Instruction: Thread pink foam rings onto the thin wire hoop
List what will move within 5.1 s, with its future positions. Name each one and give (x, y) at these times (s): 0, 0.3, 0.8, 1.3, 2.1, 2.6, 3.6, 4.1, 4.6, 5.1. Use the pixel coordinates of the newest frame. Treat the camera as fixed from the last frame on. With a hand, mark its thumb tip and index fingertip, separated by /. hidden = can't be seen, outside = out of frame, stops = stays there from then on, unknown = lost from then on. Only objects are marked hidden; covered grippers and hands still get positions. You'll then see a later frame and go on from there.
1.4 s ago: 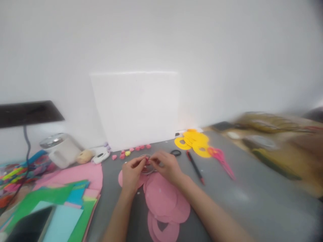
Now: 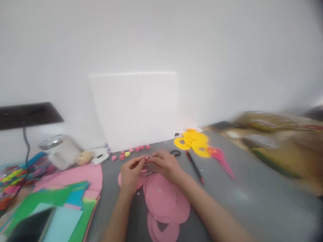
right hand: (151, 162)/(147, 161) (150, 160)/(150, 161) (151, 159)/(153, 159) (154, 158)/(154, 158) (151, 159)/(150, 161) (150, 159)/(150, 162) (153, 157)/(154, 161) (154, 156)/(154, 159) (150, 158)/(150, 161) (151, 159)/(150, 162)

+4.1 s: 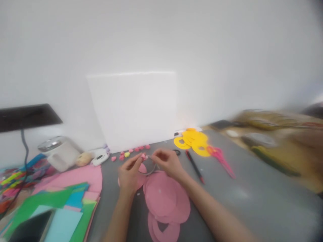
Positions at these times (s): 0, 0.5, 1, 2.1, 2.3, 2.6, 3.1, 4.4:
small pink rolled paper rose: (144, 156) (148, 158) (149, 161) (150, 161) (150, 161) (149, 161) (148, 161) (147, 159)
left hand: (142, 157)/(142, 154) (146, 160)/(146, 156) (147, 162)/(148, 158) (149, 162)/(150, 159) (149, 162)/(150, 159) (148, 162)/(148, 159) (147, 161)/(147, 158) (146, 160)/(146, 158)
right hand: (153, 157)/(153, 159) (150, 158)/(150, 162) (151, 159)/(149, 163) (149, 163)/(150, 165) (149, 163)/(149, 165) (149, 162)/(150, 165) (150, 160)/(151, 164) (152, 161)/(150, 163)

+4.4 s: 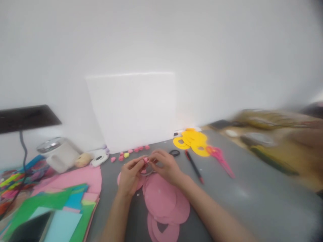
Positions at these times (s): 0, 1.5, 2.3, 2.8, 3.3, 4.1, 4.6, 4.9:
small pink rolled paper rose: (146, 160) (149, 158) (158, 151) (155, 146) (152, 145) stops
pink spiral-cut paper circle: (160, 195) (160, 195) (160, 195) (160, 195) (160, 195) (160, 193) (160, 194) (159, 179)
left hand: (145, 161)/(146, 158) (146, 160)/(147, 157) (134, 157)/(135, 155) (130, 157)/(132, 154) (130, 157)/(131, 154) (135, 157)/(137, 157) (134, 156)/(137, 158) (136, 156)/(140, 157)
right hand: (151, 162)/(149, 163) (150, 162)/(148, 156) (158, 153)/(158, 149) (156, 148)/(154, 146) (153, 147)/(152, 145) (160, 176)/(157, 175) (162, 188)/(156, 184) (157, 173)/(153, 173)

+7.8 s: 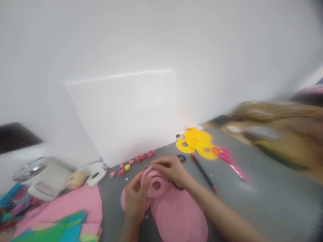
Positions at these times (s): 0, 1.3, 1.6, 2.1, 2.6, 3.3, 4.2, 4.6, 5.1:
pink spiral-cut paper circle: (154, 183) (149, 184) (149, 185) (149, 185) (153, 187) (152, 187) (154, 195) (157, 209) (156, 216)
right hand: (155, 165)/(152, 165) (151, 170)/(149, 168) (152, 168)/(148, 166) (152, 170)/(148, 166) (152, 168)/(153, 166) (152, 172)/(150, 170) (151, 178)/(149, 170) stops

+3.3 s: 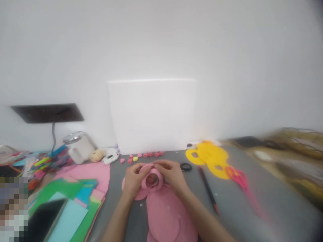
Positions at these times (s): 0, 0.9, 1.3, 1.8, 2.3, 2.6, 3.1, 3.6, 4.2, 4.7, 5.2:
pink spiral-cut paper circle: (152, 179) (152, 185) (152, 197) (149, 203) (151, 204) (152, 204) (152, 198) (156, 195) (156, 196) (155, 199) (155, 201)
left hand: (151, 167)/(151, 166) (150, 166)/(150, 168) (152, 166)/(151, 169) (152, 166)/(151, 168) (154, 167)/(153, 169) (153, 168)/(153, 170) (151, 166)/(152, 168) (150, 166)/(151, 168) (151, 166)/(152, 169) (153, 167)/(152, 169) (154, 169)/(154, 172)

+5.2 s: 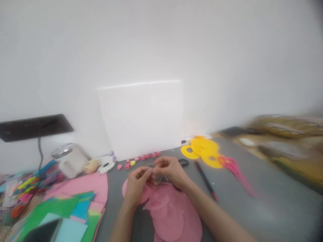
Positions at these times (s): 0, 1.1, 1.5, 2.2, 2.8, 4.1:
pink spiral-cut paper circle: (157, 201) (157, 216) (156, 204) (157, 199) (155, 183) (160, 175)
left hand: (152, 169)/(153, 173) (159, 182)/(156, 192) (150, 170)/(149, 180) (151, 172)/(153, 176) (142, 166)/(143, 162) unknown
right hand: (153, 171)/(155, 165) (153, 203)/(151, 176) (153, 174)/(148, 171) (152, 166)/(148, 168) (155, 163)/(152, 166) (160, 159)/(159, 161)

